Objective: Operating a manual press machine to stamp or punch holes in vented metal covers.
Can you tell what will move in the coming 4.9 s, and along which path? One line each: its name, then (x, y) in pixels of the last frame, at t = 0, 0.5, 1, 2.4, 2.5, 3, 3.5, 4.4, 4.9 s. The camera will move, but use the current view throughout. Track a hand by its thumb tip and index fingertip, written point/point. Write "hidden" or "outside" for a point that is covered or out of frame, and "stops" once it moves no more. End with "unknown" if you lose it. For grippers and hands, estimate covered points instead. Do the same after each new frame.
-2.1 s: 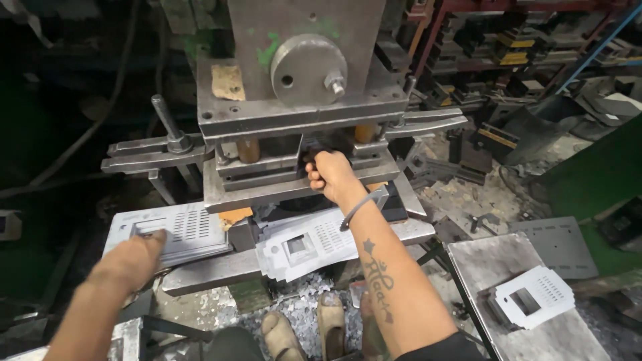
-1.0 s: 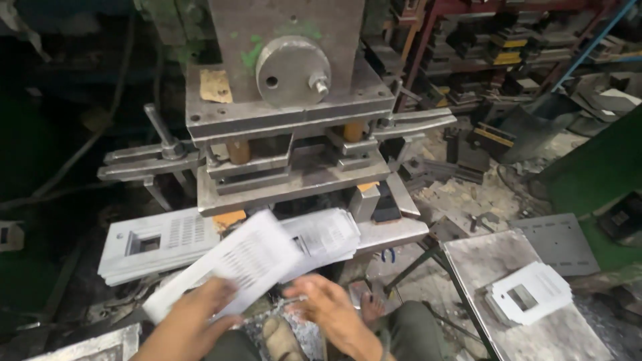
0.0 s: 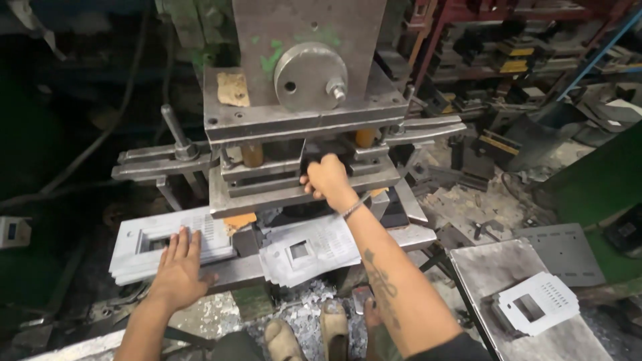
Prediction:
vented metal cover plate: (319, 153) (321, 152) (319, 159) (310, 245) stops
vented metal cover plate: (169, 241) (169, 241) (169, 241) (265, 278) (292, 246) (307, 184) (324, 152) (320, 149) (322, 154)
left hand: (211, 278)/(194, 232) (212, 278)/(190, 231) (207, 270)/(192, 230) (242, 316)/(245, 298) (245, 289)/(238, 243) (200, 283)/(178, 228) (200, 285)/(177, 231) (197, 281)/(177, 231) (152, 273)/(163, 244)
right hand: (316, 172)/(307, 175) (321, 165)/(313, 163) (323, 169)/(314, 165) (278, 292)/(272, 280) (305, 257)/(297, 251) (321, 185)/(317, 184) (319, 169)/(307, 169) (320, 165)/(309, 162) (321, 164)/(311, 162)

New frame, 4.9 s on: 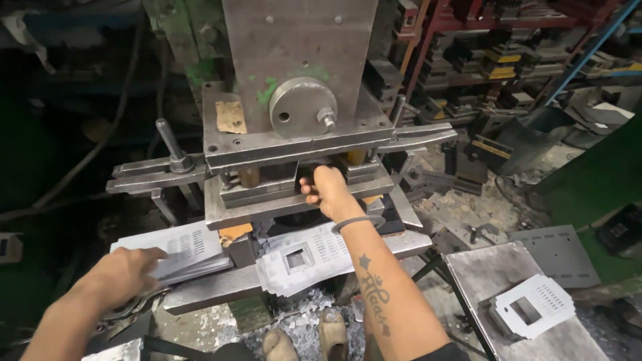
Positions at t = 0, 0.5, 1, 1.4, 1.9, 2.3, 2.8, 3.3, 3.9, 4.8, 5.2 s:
vented metal cover plate: (315, 168) (315, 237) (322, 266) (322, 266) (322, 266) (322, 266) (322, 266) (322, 266) hidden hidden hidden
vented metal cover plate: (167, 251) (165, 317) (283, 274) (312, 185) (315, 163) (317, 162) (315, 163) (314, 168) (309, 250) (306, 259) (306, 259)
vented metal cover plate: hidden (166, 254) (166, 254) (166, 254) (166, 254) (166, 254) (166, 254) (166, 254) (162, 253) (301, 210) (300, 176)
left hand: (151, 287)/(161, 257) outside/(168, 325) (278, 317)/(280, 286) (194, 287)/(174, 253) (192, 296)/(177, 251) (196, 295)/(177, 249) (201, 295)/(176, 249) (198, 294)/(177, 249) (146, 285)/(150, 266) (183, 240)/(173, 226) (207, 283)/(170, 244)
right hand: (317, 174)/(307, 172) (339, 254)/(341, 263) (300, 293)/(291, 288) (336, 189)/(330, 188) (313, 178)/(300, 179) (318, 180)/(309, 173) (316, 177)/(307, 173) (319, 179)/(312, 173) (335, 270)/(327, 271) (330, 210)/(325, 210) (320, 171)/(309, 178)

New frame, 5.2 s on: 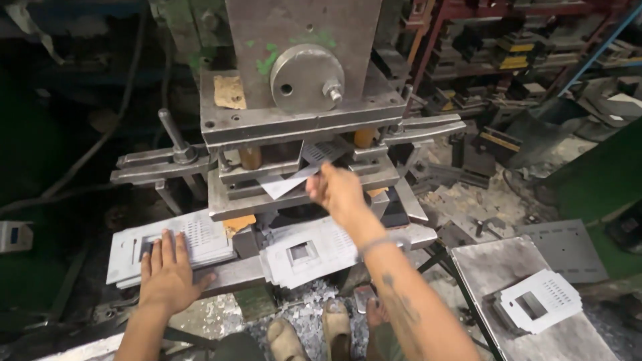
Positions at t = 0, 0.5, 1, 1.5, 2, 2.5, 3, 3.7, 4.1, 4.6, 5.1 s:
vented metal cover plate: (306, 168) (327, 160) (319, 157) (321, 158) (319, 156) (319, 158) (318, 158) (319, 163) (312, 173) (316, 254) (316, 254)
left hand: (212, 274)/(175, 235) (213, 274)/(175, 238) (215, 273)/(176, 238) (215, 272)/(174, 237) (216, 273)/(175, 238) (217, 275)/(176, 238) (216, 276)/(176, 239) (217, 274)/(177, 238) (165, 280)/(167, 248) (160, 282)/(162, 254) (154, 267)/(114, 265)
right hand: (326, 164)/(315, 171) (325, 171)/(313, 171) (320, 167)/(309, 171) (332, 170)/(320, 163) (325, 168)/(315, 167) (317, 170)/(312, 176) (319, 170)/(311, 174) (321, 172)/(312, 176) (323, 179)/(317, 189) (334, 287)/(324, 298) (351, 343)/(347, 343)

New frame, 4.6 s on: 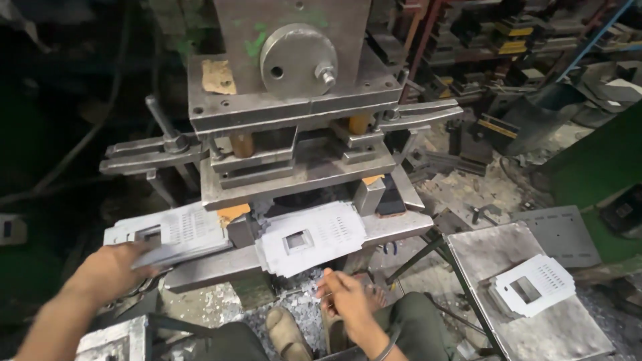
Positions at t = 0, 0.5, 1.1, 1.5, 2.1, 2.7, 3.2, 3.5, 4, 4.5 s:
vented metal cover plate: (164, 236) (165, 235) (139, 249) (143, 264) (298, 158) (324, 151) (313, 145) (311, 143) (313, 150) (315, 228)
left hand: (151, 273)/(152, 246) (144, 258)/(104, 257) (83, 294)/(98, 298) (82, 322)/(79, 315) (256, 200)/(261, 194) (204, 266)/(168, 235) (206, 272)/(169, 236) (205, 273)/(169, 236) (107, 285)/(93, 306) (70, 306)/(91, 309)
right hand: (327, 273)/(318, 284) (347, 328)/(343, 328) (332, 344)/(327, 349) (318, 319)/(312, 329) (318, 156)/(312, 159) (316, 156)/(309, 160) (315, 161)/(307, 157) (312, 158)/(307, 155) (310, 151)/(306, 154) (338, 249)/(335, 251)

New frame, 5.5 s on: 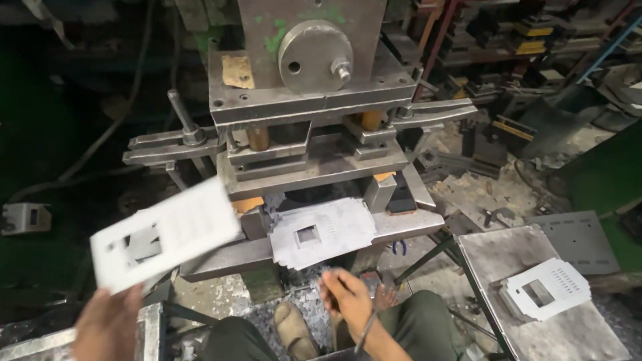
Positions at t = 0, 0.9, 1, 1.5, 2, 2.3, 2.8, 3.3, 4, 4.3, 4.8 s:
vented metal cover plate: (166, 237) (331, 180) (330, 174) (330, 177) (328, 137) (327, 135) (328, 134) (329, 137) (315, 229) stops
vented metal cover plate: hidden (171, 241) (171, 241) (171, 241) (171, 241) (171, 241) (171, 241) (172, 237) (247, 250) (310, 212) (317, 159)
left hand: (106, 293)/(117, 281) (268, 207)/(286, 214) (272, 206)/(288, 207) (273, 201)/(290, 213) (230, 217)/(242, 213) (213, 223)/(226, 220) (204, 264)/(179, 229) (181, 263)/(180, 231) (238, 286)/(260, 244) (235, 259)/(217, 212) (224, 266)/(200, 220)
right hand: (326, 275)/(320, 284) (342, 196)/(336, 200) (344, 198)/(339, 201) (343, 203)/(337, 206) (334, 148)/(324, 143) (320, 147)/(317, 152) (329, 148)/(320, 148) (331, 145)/(323, 141) (300, 275)/(288, 263) (331, 225)/(324, 211) (345, 170)/(338, 169)

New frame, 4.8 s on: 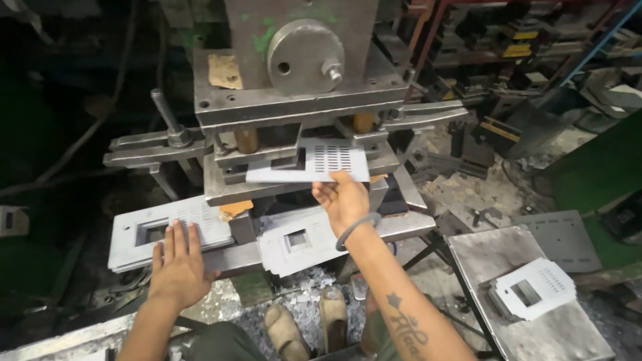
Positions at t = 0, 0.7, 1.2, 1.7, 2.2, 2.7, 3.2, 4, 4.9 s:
vented metal cover plate: (307, 163) (313, 138) (317, 137) (317, 139) (319, 147) (324, 214) (310, 235) stops
vented metal cover plate: (169, 230) (169, 230) (169, 230) (169, 230) (169, 230) (148, 233) (180, 267) (310, 158) (299, 154)
left hand: (213, 271)/(188, 225) (214, 274)/(187, 226) (214, 274)/(188, 227) (214, 273)/(186, 227) (219, 276)/(192, 235) (147, 247)/(149, 229) (165, 293)/(179, 265) (208, 259)/(186, 225) (209, 268)/(184, 223)
right hand: (335, 174)/(328, 172) (316, 151)/(303, 155) (326, 155)/(318, 148) (322, 155)/(313, 151) (316, 148)/(311, 150) (346, 239)/(344, 246) (306, 281)/(300, 286) (351, 162)/(340, 170) (320, 153)/(315, 158)

